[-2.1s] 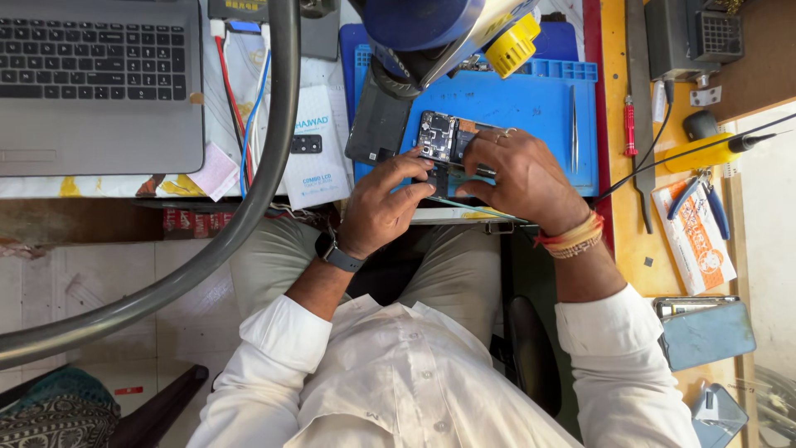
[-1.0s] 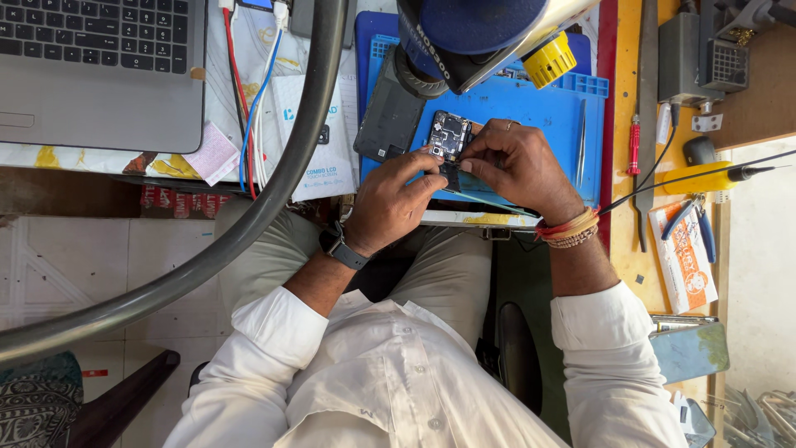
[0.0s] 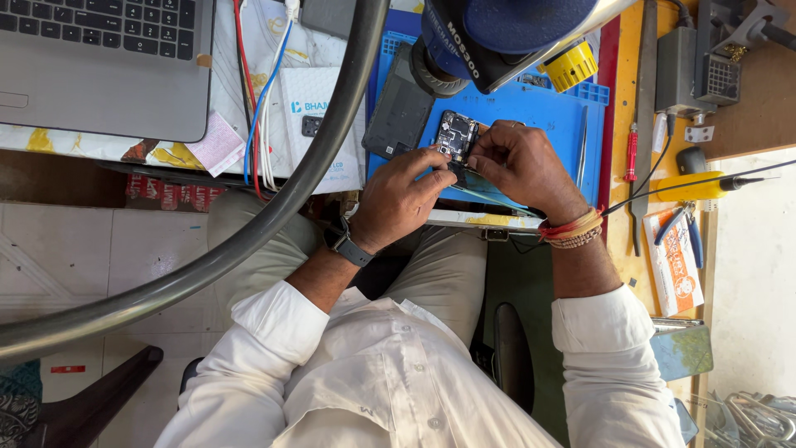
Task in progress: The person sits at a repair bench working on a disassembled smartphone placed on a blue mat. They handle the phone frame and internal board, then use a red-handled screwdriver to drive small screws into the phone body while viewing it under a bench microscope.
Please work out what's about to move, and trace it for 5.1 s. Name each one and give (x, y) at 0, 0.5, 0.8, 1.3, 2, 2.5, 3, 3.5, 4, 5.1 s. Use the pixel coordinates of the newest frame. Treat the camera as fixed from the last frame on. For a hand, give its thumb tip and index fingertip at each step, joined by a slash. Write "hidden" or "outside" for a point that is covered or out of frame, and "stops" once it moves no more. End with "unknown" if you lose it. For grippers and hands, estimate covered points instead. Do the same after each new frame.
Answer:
opened smartphone body with board and battery: (474, 141) (470, 137) (470, 133) (475, 131) (470, 130) (462, 131) (460, 131) (461, 132) (453, 136) (442, 134)
teal and black phone housing frame: (484, 194) (481, 189) (481, 182) (487, 179) (484, 170) (478, 170) (476, 170) (474, 170) (465, 174) (454, 169)
left hand: (442, 184)/(451, 177) (442, 182)/(453, 172) (441, 177)/(452, 168) (451, 177)/(460, 169) (447, 178)/(459, 171) (440, 176)/(452, 169) (439, 177)/(450, 171) (439, 177)/(451, 170) (429, 181)/(442, 174) (420, 176)/(430, 168)
right hand: (472, 163)/(481, 155) (470, 160)/(478, 151) (469, 154)/(476, 146) (473, 153)/(481, 148) (471, 149)/(476, 143) (464, 147)/(467, 142) (462, 149)/(468, 143) (462, 152)/(470, 143) (456, 156)/(464, 145) (442, 149)/(450, 141)

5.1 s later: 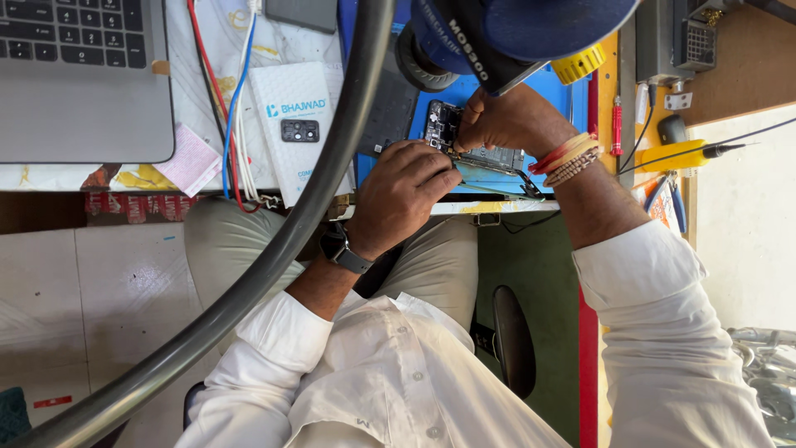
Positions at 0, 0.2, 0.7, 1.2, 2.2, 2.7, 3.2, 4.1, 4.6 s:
opened smartphone body with board and battery: (460, 136) (464, 136) (464, 146) (463, 148) (466, 147) (466, 145) (466, 141) (478, 149) (478, 149)
teal and black phone housing frame: (479, 174) (487, 173) (486, 177) (484, 177) (490, 181) (488, 182) (492, 183) (505, 188) (531, 165)
left hand: (443, 184)/(454, 175) (450, 182)/(464, 172) (450, 186)/(461, 178) (448, 188)/(460, 179) (448, 188)/(464, 180) (450, 188)/(465, 180) (455, 187)/(468, 178) (465, 189)/(478, 181) (497, 174)/(500, 154)
right hand: (458, 149)/(465, 140) (470, 152)/(474, 137) (467, 155)/(477, 139) (463, 157)/(466, 143) (470, 157)/(471, 148) (480, 153)/(473, 146) (486, 163)/(473, 159) (512, 147)/(501, 140) (569, 179)/(581, 150)

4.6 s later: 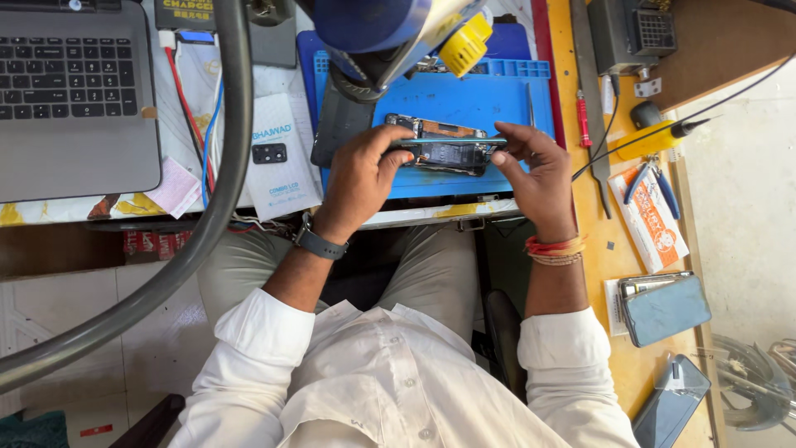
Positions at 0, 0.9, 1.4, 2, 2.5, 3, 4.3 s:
opened smartphone body with board and battery: (438, 148) (442, 149) (439, 148) (438, 147) (438, 148) (438, 149) (460, 147)
teal and black phone housing frame: (448, 142) (440, 151) (438, 148) (438, 147) (440, 148) (445, 147) (474, 141)
left hand: (410, 152)/(408, 132) (409, 174)/(404, 104) (404, 171)/(400, 99) (405, 168)/(410, 103) (416, 167)/(420, 104) (420, 167)/(424, 128) (467, 127)/(464, 125)
right hand: (493, 153)/(499, 124) (492, 144)/(492, 129) (489, 139)/(491, 130) (489, 141)/(493, 129) (489, 144)/(493, 132) (493, 162)/(500, 131) (485, 168)/(507, 110)

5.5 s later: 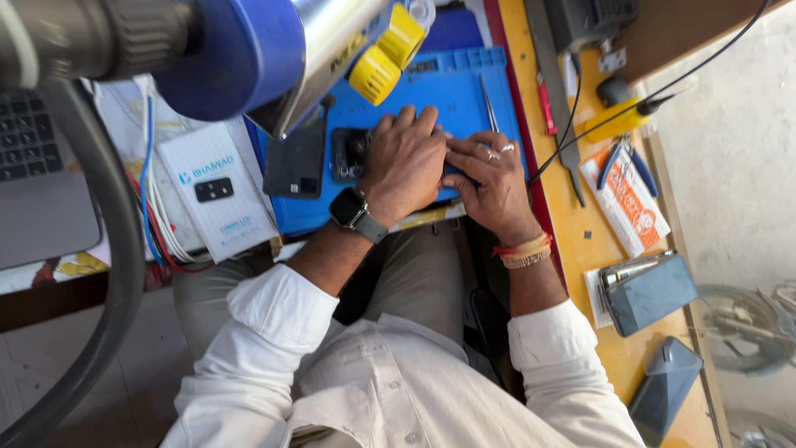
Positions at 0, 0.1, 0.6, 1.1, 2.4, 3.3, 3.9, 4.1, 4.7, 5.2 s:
opened smartphone body with board and battery: (361, 153) (361, 158) (362, 160) (421, 172) (405, 166) (399, 167) (390, 168) (393, 166) (395, 174) (378, 173)
teal and black phone housing frame: (348, 153) (349, 158) (349, 160) (425, 173) (405, 168) (399, 169) (387, 168) (391, 166) (391, 173) (371, 172)
left hand: (438, 169)/(435, 140) (441, 183)/(445, 135) (437, 188)/(451, 118) (423, 193)/(437, 125) (405, 182)/(419, 110) (404, 191)/(410, 113) (387, 184)/(388, 107) (388, 187)/(389, 113) (373, 194)/(373, 109) (356, 194)/(349, 110)
right hand: (438, 183)/(444, 152) (443, 186)/(455, 141) (437, 195)/(455, 140) (443, 202)/(450, 143) (412, 190)/(417, 135) (413, 192)/(415, 139) (402, 198)/(401, 136) (393, 192)/(402, 135) (422, 201)/(424, 144) (385, 200)/(380, 166)

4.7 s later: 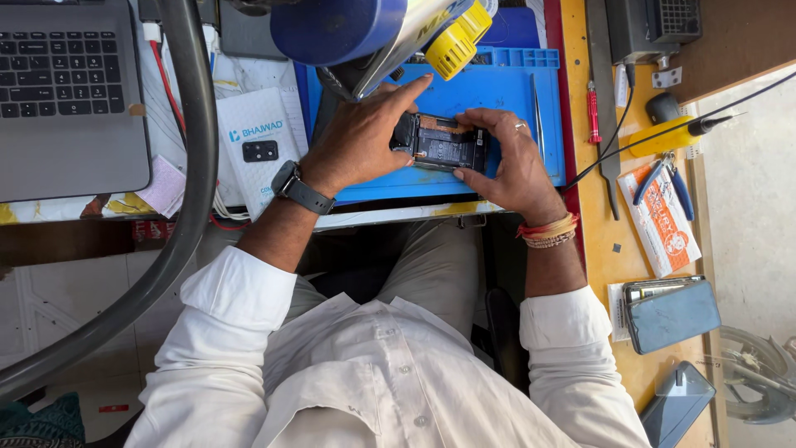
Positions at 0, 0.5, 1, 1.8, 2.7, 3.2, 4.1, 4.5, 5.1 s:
opened smartphone body with board and battery: (437, 142) (421, 138) (393, 133) (380, 134) (397, 131) (415, 134) (430, 135) (437, 135) (449, 133)
teal and black phone housing frame: (433, 141) (415, 136) (373, 128) (374, 135) (390, 131) (409, 132) (426, 134) (433, 135) (446, 133)
left hand: (411, 160)/(426, 73) (395, 158)/(404, 69) (373, 156)/(380, 91) (373, 151)/(375, 57) (379, 147)/(388, 65) (404, 151)/(408, 62) (418, 155)/(429, 62) (423, 161)/(430, 70) (446, 164)/(460, 80)
right hand: (458, 174)/(471, 114) (424, 166)/(425, 130) (376, 165)/(374, 146) (384, 160)/(376, 107) (390, 160)/(403, 68) (412, 162)/(426, 71) (432, 170)/(461, 79) (443, 170)/(477, 87) (470, 162)/(505, 95)

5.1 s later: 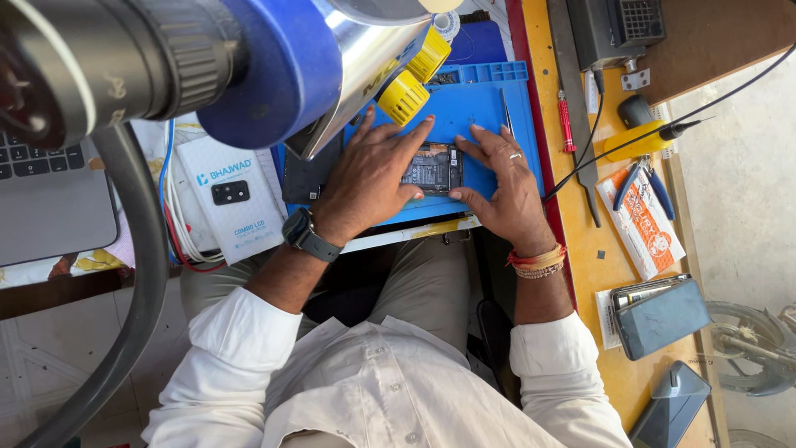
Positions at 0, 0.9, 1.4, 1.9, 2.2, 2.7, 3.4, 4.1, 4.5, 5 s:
opened smartphone body with board and battery: (420, 168) (426, 168) (424, 166) (423, 163) (424, 164) (423, 166) (418, 171) (391, 184) stops
teal and black phone housing frame: (418, 168) (425, 167) (422, 165) (420, 162) (422, 162) (420, 166) (415, 172) (377, 190) stops
left hand: (421, 198)/(426, 115) (422, 190)/(429, 110) (424, 190)/(428, 109) (423, 196)/(432, 118) (422, 194)/(432, 121) (421, 196)/(429, 105) (410, 197)/(416, 108) (367, 232)/(340, 162) (405, 227)/(372, 158) (433, 237)/(385, 152)
right hand: (444, 195)/(473, 127) (416, 197)/(437, 141) (417, 198)/(435, 141) (420, 200)/(435, 139) (420, 198)/(433, 138) (416, 200)/(442, 137) (442, 198)/(455, 133) (393, 245)/(412, 160) (387, 209)/(379, 141) (395, 210)/(397, 146)

